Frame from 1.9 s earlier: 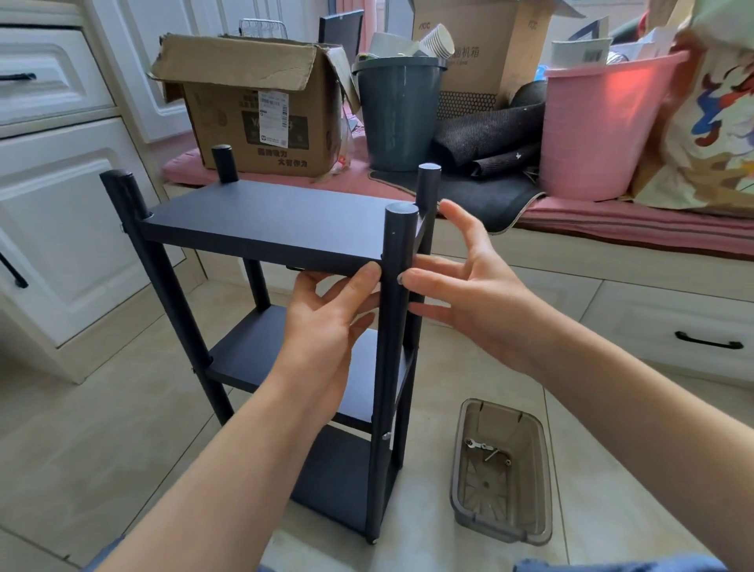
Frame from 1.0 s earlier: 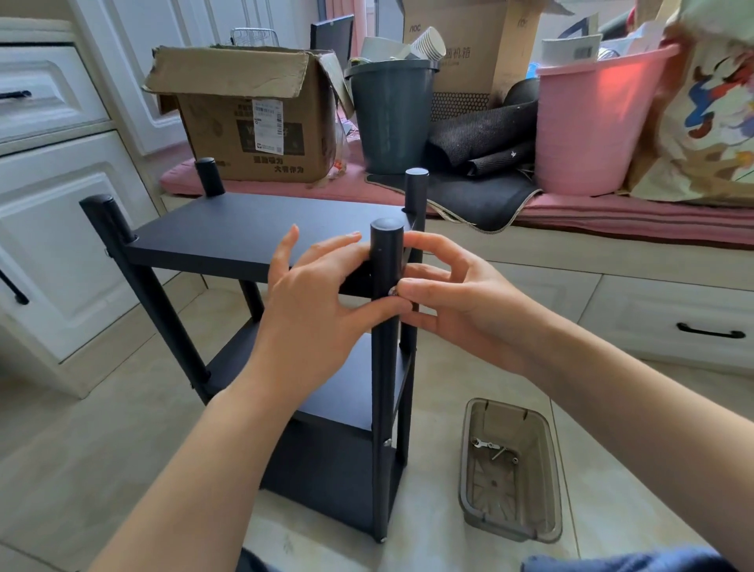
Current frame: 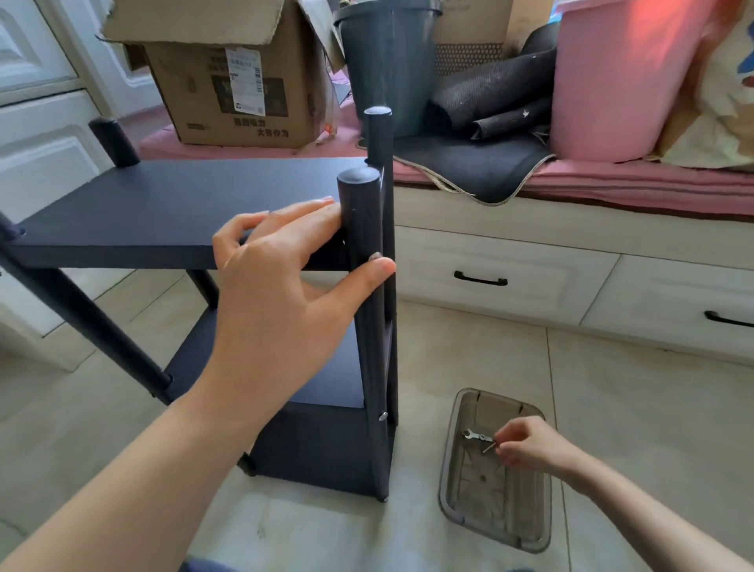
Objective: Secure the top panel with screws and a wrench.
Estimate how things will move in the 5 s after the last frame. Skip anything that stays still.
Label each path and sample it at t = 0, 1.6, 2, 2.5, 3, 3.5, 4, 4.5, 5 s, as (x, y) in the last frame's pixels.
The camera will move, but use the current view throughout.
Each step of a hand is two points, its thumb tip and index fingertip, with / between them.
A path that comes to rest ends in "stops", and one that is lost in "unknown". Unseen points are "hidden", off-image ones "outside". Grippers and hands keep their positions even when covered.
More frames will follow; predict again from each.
black three-tier shelf rack: (300, 348) (338, 327) (344, 331) (351, 335) (350, 333) (316, 345) (241, 366) outside outside
left hand: (388, 252)/(370, 207) (379, 263)/(344, 209) (385, 262)/(360, 212) (409, 253)/(397, 204) (409, 250)/(401, 202) (400, 256)/(373, 216) (346, 262)/(332, 213) (8, 199)/outside outside
right hand: (503, 453)/(496, 446) (452, 479)/(441, 457) (444, 474)/(439, 481) (443, 484)/(437, 477) (443, 475)/(435, 476) (435, 472)/(438, 486) (438, 400)/(440, 399) (303, 344)/(311, 352) (195, 340)/(203, 347)

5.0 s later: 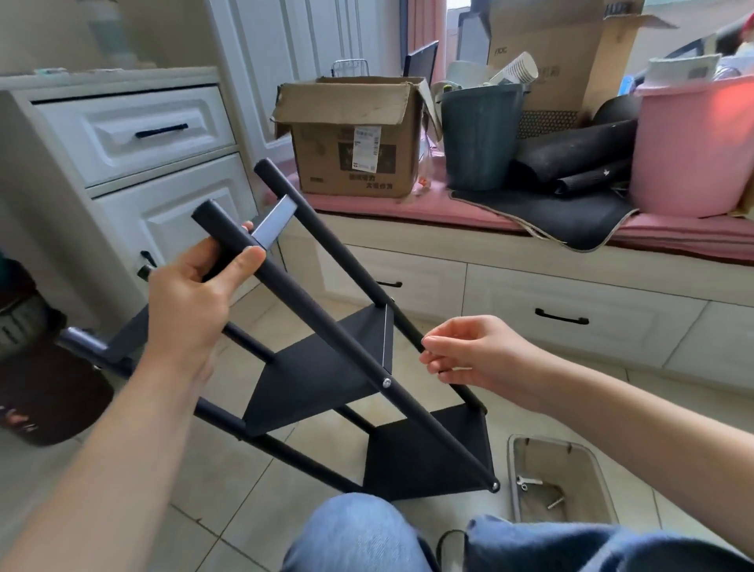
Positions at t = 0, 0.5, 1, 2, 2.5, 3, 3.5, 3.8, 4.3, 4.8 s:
black three-tier shelf rack: (324, 372) (308, 362) (337, 395) (333, 436) (312, 445) (317, 458) stops
left hand: (257, 247)/(248, 221) (231, 253)/(228, 231) (214, 334)/(207, 318) (246, 465)/(247, 456) (238, 483)/(240, 471) (233, 494)/(234, 483) stops
right hand: (422, 343)/(421, 349) (359, 333)/(359, 341) (346, 328)/(345, 334) (254, 463)/(252, 462) (248, 473)/(243, 479) (247, 484)/(240, 488) (244, 491)/(236, 509) (239, 493)/(232, 516) (235, 493)/(227, 513) (234, 487)/(231, 512)

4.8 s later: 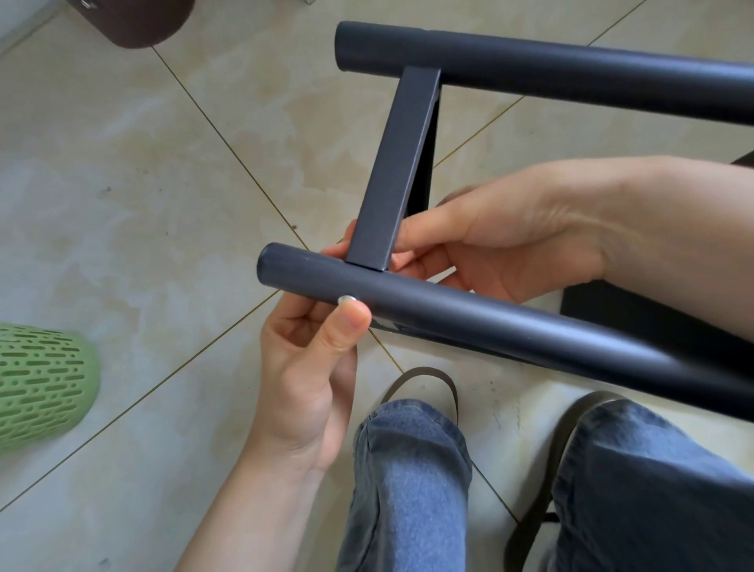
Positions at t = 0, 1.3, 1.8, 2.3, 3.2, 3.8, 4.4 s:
left hand: (361, 278)/(361, 236) (370, 283)/(366, 238) (367, 282)/(361, 237) (367, 285)/(361, 238) (365, 288)/(365, 241) (372, 289)/(370, 240) (369, 293)/(367, 242)
right hand: (363, 252)/(344, 276) (371, 241)/(369, 283) (378, 256)/(358, 277) (373, 257)/(355, 278) (374, 250)/(353, 274) (372, 257)/(354, 282) (390, 265)/(357, 278)

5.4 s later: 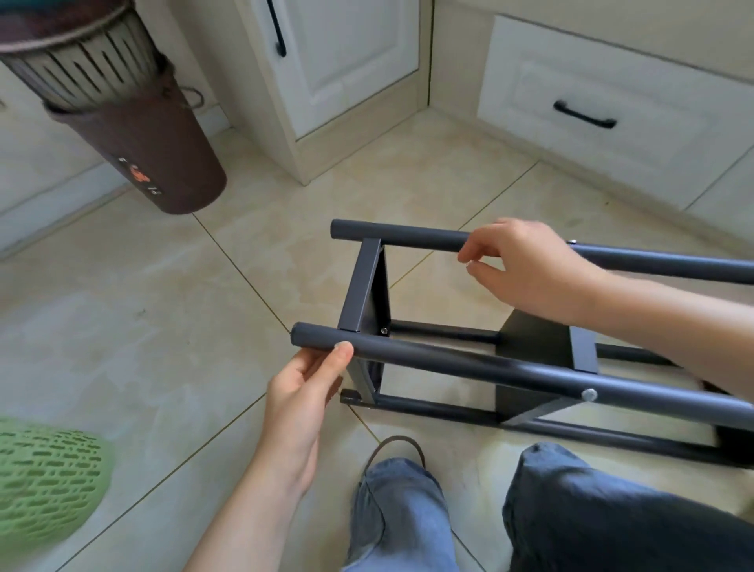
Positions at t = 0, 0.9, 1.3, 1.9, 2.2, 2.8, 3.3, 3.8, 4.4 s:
black three-tier shelf rack: (542, 360) (562, 339) (577, 260) (708, 73) outside outside outside outside outside
left hand: (348, 350)/(351, 338) (387, 299)/(364, 304) (381, 185)/(339, 180) unknown
right hand: (470, 258)/(458, 254) (523, 232)/(517, 224) (578, 130)/(570, 125) outside outside outside outside outside outside

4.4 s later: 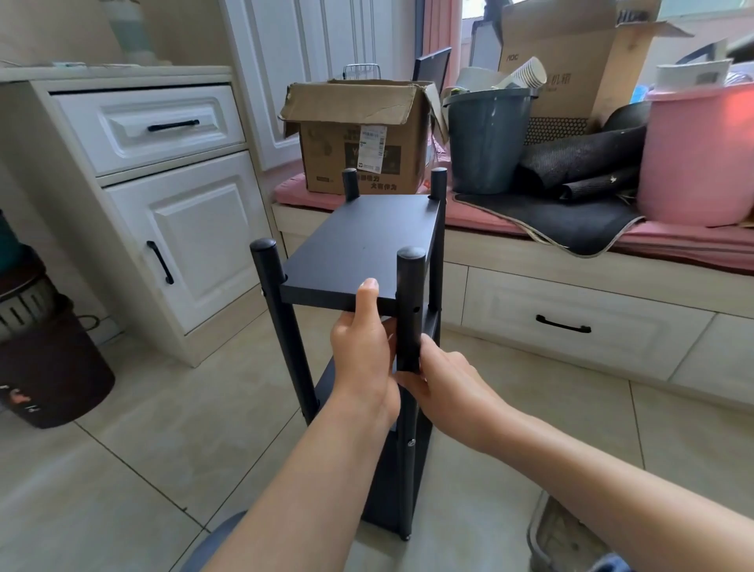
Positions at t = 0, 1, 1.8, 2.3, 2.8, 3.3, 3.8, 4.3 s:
black three-tier shelf rack: (371, 360) (477, 375) (520, 367) (515, 365) (464, 376) (422, 377) stops
long silver screw: hidden hidden hidden (535, 522) (520, 464) (546, 329) (533, 328) (531, 332)
left hand: (374, 281)/(393, 301) (482, 282)/(484, 273) (518, 292)/(512, 284) (517, 292)/(513, 289) (497, 295)/(486, 286) (467, 296)/(460, 288) (469, 303)/(464, 288) (464, 306)/(466, 299)
right hand: (397, 368)/(399, 355) (594, 508)/(590, 510) (584, 522)/(579, 512) (555, 523)/(543, 523) (519, 460)/(529, 468) (558, 328)/(572, 339) (539, 352)/(553, 350) (537, 353)/(549, 352)

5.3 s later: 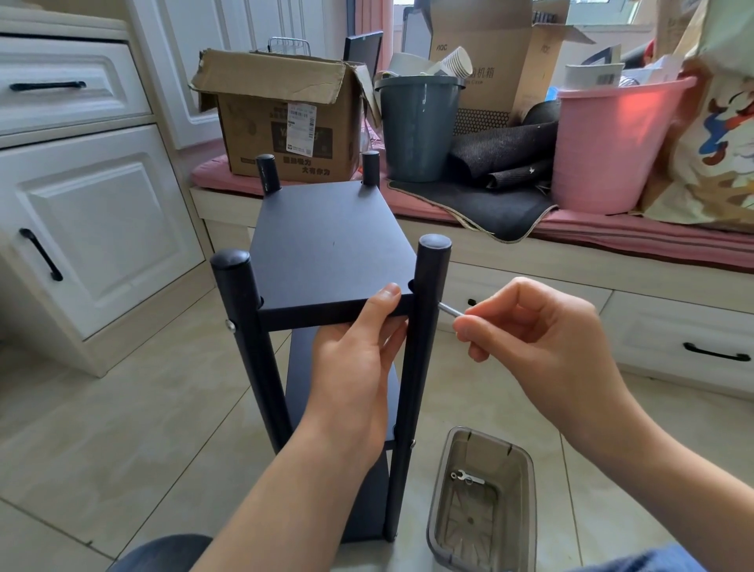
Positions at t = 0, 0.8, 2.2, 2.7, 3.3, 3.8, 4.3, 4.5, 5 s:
black three-tier shelf rack: (342, 372) (343, 375) (341, 374) (341, 373) (340, 369) (339, 368) (338, 368) (339, 369) (321, 367)
long silver screw: (451, 311) (448, 309) (430, 305) (443, 304) hidden hidden hidden hidden hidden
left hand: (391, 292)/(394, 282) (391, 290)/(396, 284) (389, 290)/(391, 282) (392, 292)/(402, 287) (392, 291)/(402, 289) (391, 294)/(405, 294) (395, 295)/(406, 287) (382, 295)/(387, 282) (320, 294)/(356, 304)
right hand: (454, 327)/(466, 325) (441, 324)/(461, 324) (426, 305)/(452, 310) (436, 312)/(446, 307) (437, 310)/(447, 311) (440, 309)/(445, 314) (437, 309)/(444, 315) (433, 308)/(439, 314) (369, 333)/(382, 246)

